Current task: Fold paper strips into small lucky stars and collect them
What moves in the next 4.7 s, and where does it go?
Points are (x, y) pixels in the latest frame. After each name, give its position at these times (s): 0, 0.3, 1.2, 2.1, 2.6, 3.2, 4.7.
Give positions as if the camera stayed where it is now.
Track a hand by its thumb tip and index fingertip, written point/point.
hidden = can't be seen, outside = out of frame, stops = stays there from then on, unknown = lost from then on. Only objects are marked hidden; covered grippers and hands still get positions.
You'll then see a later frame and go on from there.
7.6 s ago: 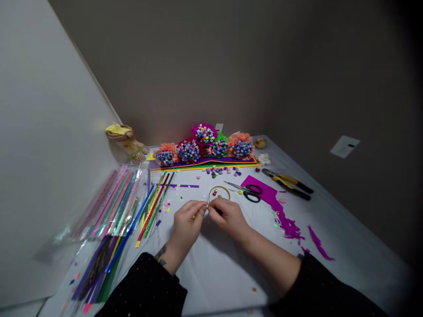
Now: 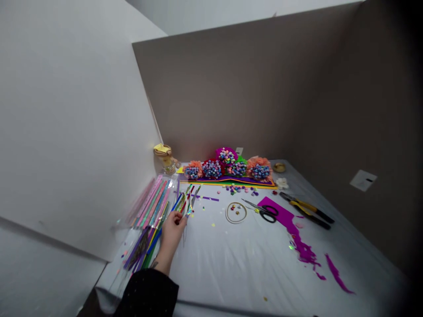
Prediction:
silver holographic paper strip: (188, 208) (197, 209) (235, 205) (231, 230) (219, 221) (220, 214) (231, 215)
silver holographic paper strip: (187, 211) (193, 211) (179, 210) (197, 217) stops
left hand: (185, 217)/(182, 218) (193, 217)/(188, 217) (182, 207)/(175, 208) (208, 243)/(206, 250) (200, 233)/(198, 239) (208, 210)/(206, 205) (228, 213)/(230, 215)

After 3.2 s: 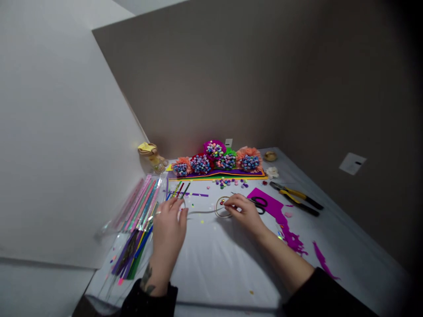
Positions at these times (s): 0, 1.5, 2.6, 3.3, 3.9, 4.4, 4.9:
silver holographic paper strip: (205, 212) (218, 212) (217, 206) (210, 212) (214, 210) (214, 209) (220, 211)
left hand: (191, 210)/(191, 204) (215, 210)/(217, 211) (218, 209)/(217, 211) (206, 203)/(206, 206) (210, 206)/(212, 209) (210, 206)/(212, 209) (215, 209)/(217, 212)
right hand: (226, 206)/(223, 208) (222, 208)/(225, 208) (220, 210)/(221, 214) (217, 226)/(214, 227) (217, 215)/(215, 211) (218, 216)/(213, 208) (220, 212)/(219, 207)

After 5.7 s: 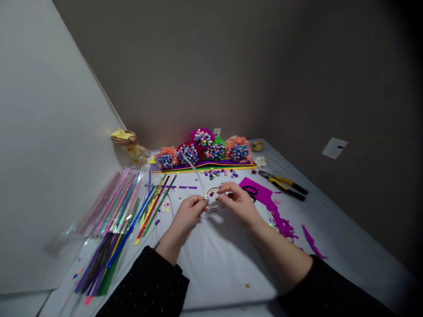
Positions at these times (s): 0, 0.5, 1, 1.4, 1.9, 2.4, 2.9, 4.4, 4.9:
silver holographic paper strip: (206, 198) (209, 198) (210, 197) (210, 196) (211, 196) (214, 198) (214, 197) (215, 200) (216, 200)
right hand: (221, 196)/(219, 189) (215, 202)/(214, 203) (212, 202)/(215, 204) (213, 202)/(217, 206) (210, 203)/(215, 207) (215, 198)/(214, 198) (213, 205)/(215, 206) (210, 206)/(211, 203) (210, 206)/(212, 206)

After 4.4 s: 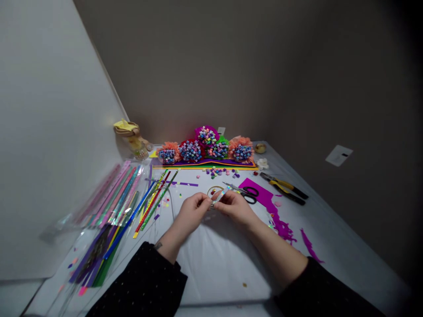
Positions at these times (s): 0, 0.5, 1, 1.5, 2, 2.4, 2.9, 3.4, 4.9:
right hand: (213, 204)/(213, 201) (212, 204)/(214, 205) (213, 208)/(216, 207) (216, 207)/(217, 208) (218, 195)/(223, 202) (212, 202)/(216, 207) (214, 206)/(216, 209) (213, 204)/(217, 208) (215, 201)/(220, 205)

